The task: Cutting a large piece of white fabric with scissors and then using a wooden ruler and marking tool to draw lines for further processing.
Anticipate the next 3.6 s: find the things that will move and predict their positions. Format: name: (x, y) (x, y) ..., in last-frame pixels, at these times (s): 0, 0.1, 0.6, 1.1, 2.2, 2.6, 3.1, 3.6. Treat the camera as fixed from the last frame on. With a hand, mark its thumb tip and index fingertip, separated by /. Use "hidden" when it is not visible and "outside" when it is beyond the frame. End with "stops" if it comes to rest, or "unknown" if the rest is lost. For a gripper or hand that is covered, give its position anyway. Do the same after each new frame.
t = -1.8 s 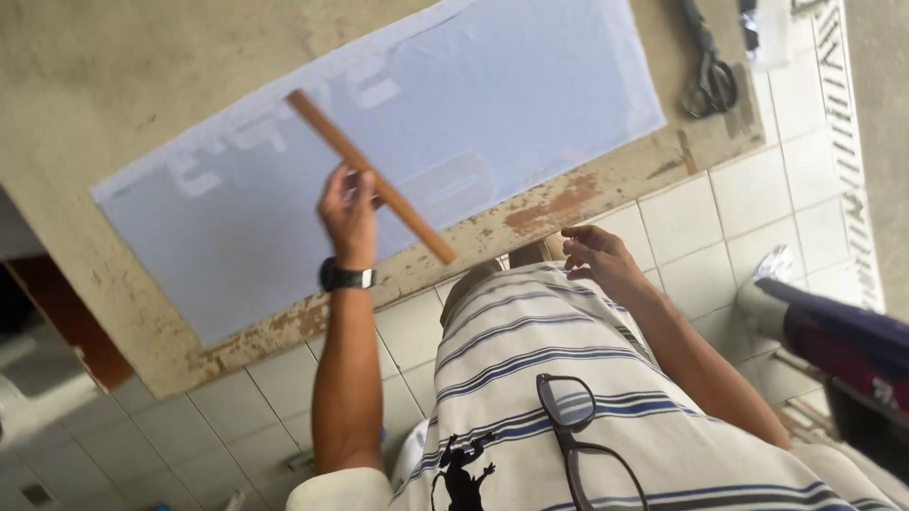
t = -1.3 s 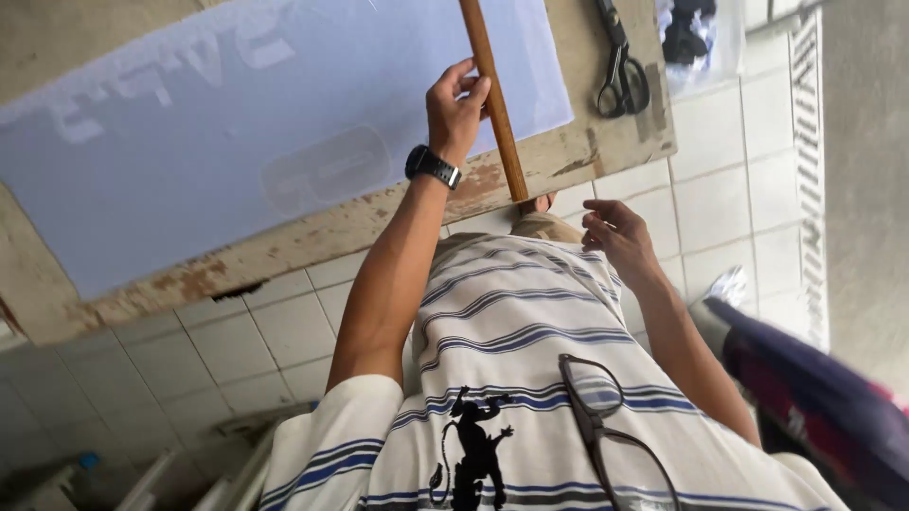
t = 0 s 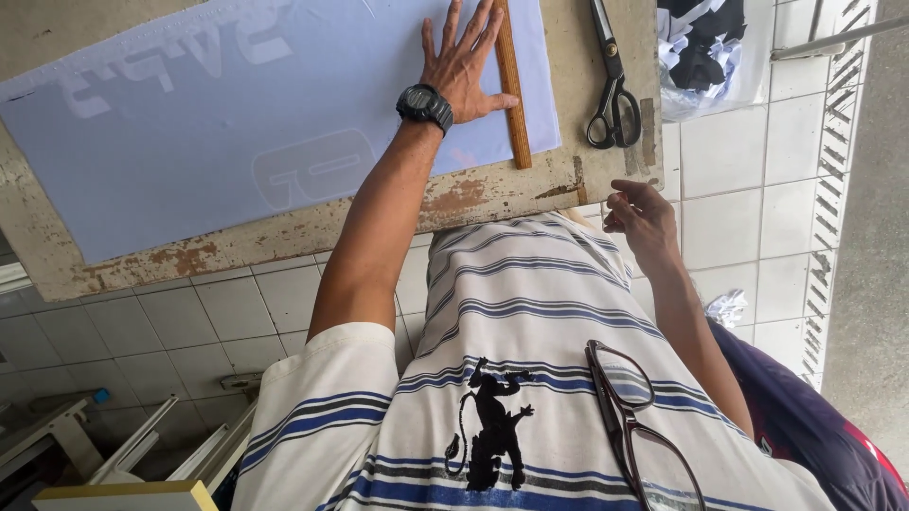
red tailor's chalk: hidden hidden (605, 183) (580, 109) outside outside outside (541, 172)
right hand: (612, 195)/(611, 185) (613, 193)/(613, 182) (604, 188)/(608, 174) (576, 119)/(578, 110) outside outside outside (536, 162)/(545, 180)

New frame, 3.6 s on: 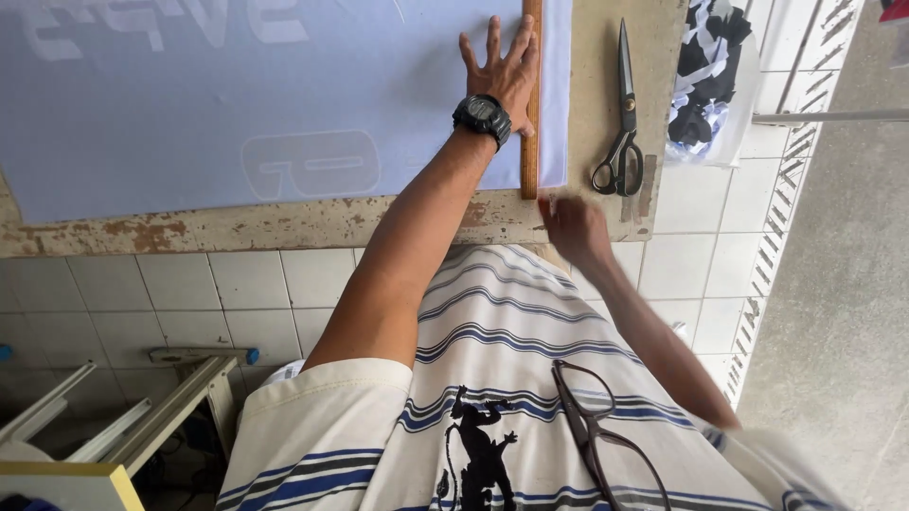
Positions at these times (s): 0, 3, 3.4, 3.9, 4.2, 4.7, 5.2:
wooden ruler: (531, 88) (536, 86) (536, 98) (543, 133) (534, 201) (534, 213) (535, 214)
right hand: (542, 196)/(545, 213) (528, 172)/(549, 183) (536, 177)/(552, 192) (523, 246)/(543, 239) (526, 272)/(538, 269) (521, 282)/(535, 284) (521, 286)/(538, 285)

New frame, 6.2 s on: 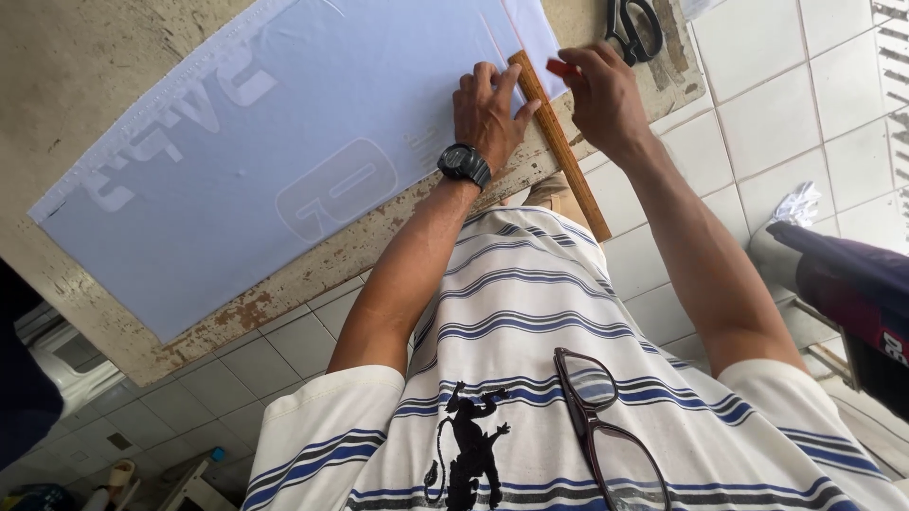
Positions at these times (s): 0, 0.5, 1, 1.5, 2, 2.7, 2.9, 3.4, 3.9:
red tailor's chalk: (561, 68) (515, 54) (533, 26) (591, 62) (579, 50) (499, 49) (495, 54) (536, 10) hidden
left hand: (535, 103)/(516, 68) (538, 103)/(516, 69) (538, 107)/(517, 71) (542, 113)/(509, 59) stops
right hand: (564, 71)/(560, 51) (522, 39)/(514, 42) (548, 14)/(533, 26) (602, 60)/(594, 52) (588, 49)/(580, 44) (504, 40)/(502, 42) (498, 47)/(496, 48) (554, 11)/(539, 9) (598, 199)/(614, 194)

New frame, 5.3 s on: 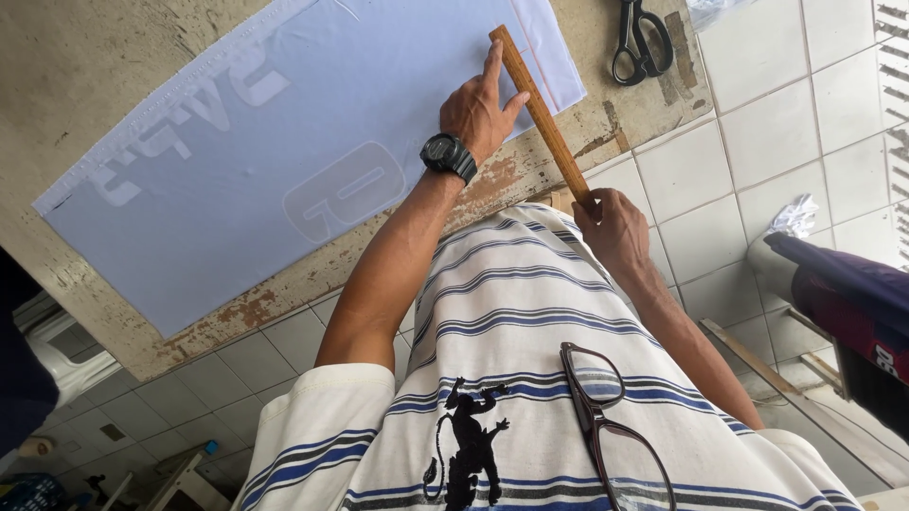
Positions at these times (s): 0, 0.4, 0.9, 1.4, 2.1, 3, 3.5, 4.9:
left hand: (526, 95)/(496, 38) (530, 81)/(503, 19) stops
right hand: (576, 205)/(587, 202) (574, 192)/(584, 191) (570, 193)/(583, 191) (573, 194)/(584, 191) (569, 197)/(580, 193) (569, 197)/(581, 194) (570, 199)/(583, 196) (548, 14)/(543, 7)

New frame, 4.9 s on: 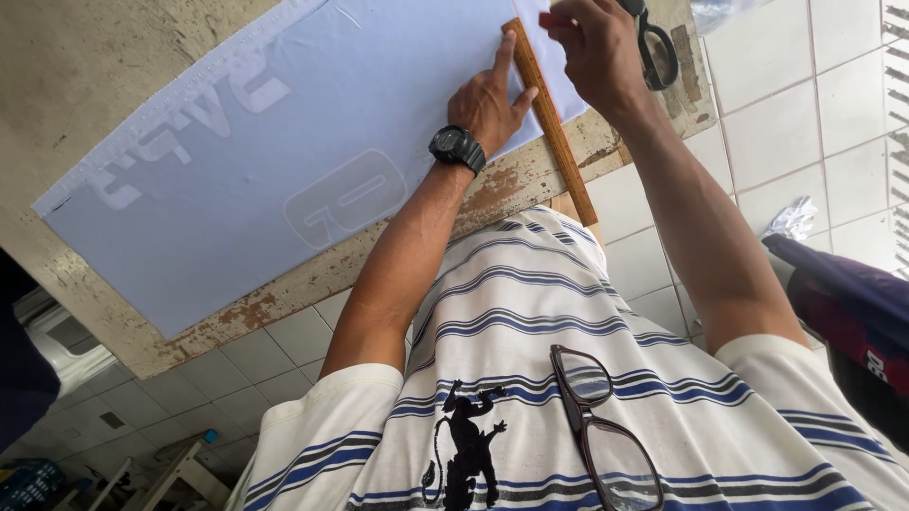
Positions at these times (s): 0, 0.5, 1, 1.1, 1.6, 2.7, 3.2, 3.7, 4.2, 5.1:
wooden ruler: (550, 122) (555, 126) (552, 122) (554, 125) (558, 123) (472, 138) (480, 132) (469, 118) (444, 74) (448, 75)
red tailor's chalk: (552, 20) (495, 32) (617, 54) (647, 60) hidden hidden hidden hidden hidden hidden
left hand: (535, 89)/(508, 29) (538, 93)/(516, 79) (541, 94)/(513, 36) (542, 92)/(515, 36) (543, 87)/(516, 30) (396, 189)/(373, 193) (404, 193)/(382, 199) (392, 173)/(368, 179) (384, 129)/(342, 122) (476, 114)/(438, 80)
right hand: (553, 23)/(548, 16) (502, 21)/(503, 23) outside (672, 46)/(671, 58) (587, 223)/(587, 235) (581, 74)/(584, 76) (580, 62)/(587, 62) (567, 47)/(580, 47) (551, 13)/(557, 14) (547, 12)/(550, 13)

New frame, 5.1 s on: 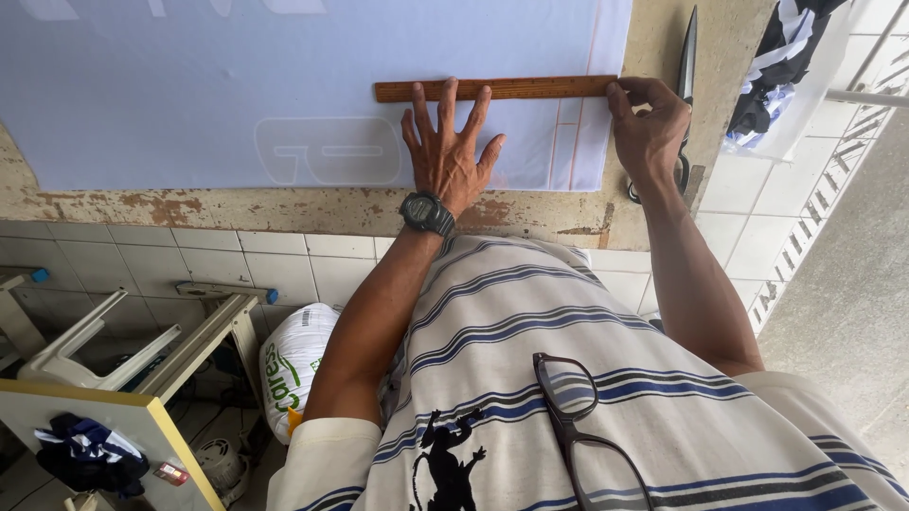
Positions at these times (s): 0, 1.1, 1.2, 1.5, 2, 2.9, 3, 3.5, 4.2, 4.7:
red tailor's chalk: hidden (678, 73) (678, 70) (656, 73) (510, 81) (508, 78) (476, 80) (445, 79) (661, 156) (606, 210)
left hand: (502, 137)/(486, 90) (508, 140)/(494, 93) (509, 140)/(494, 93) (509, 139)/(495, 93) (511, 141)/(493, 94) (514, 143)/(493, 94) (515, 146)/(492, 95) (507, 146)/(487, 97) (483, 92)/(492, 84) (476, 82)/(504, 60)
right hand: (613, 89)/(615, 89) (659, 89)/(689, 43) (652, 80)/(683, 48) (643, 77)/(655, 58) (522, 79)/(506, 69) (516, 76)/(503, 73) (483, 78)/(472, 74) (457, 83)/(442, 76) (663, 164)/(660, 166) (613, 219)/(613, 207)

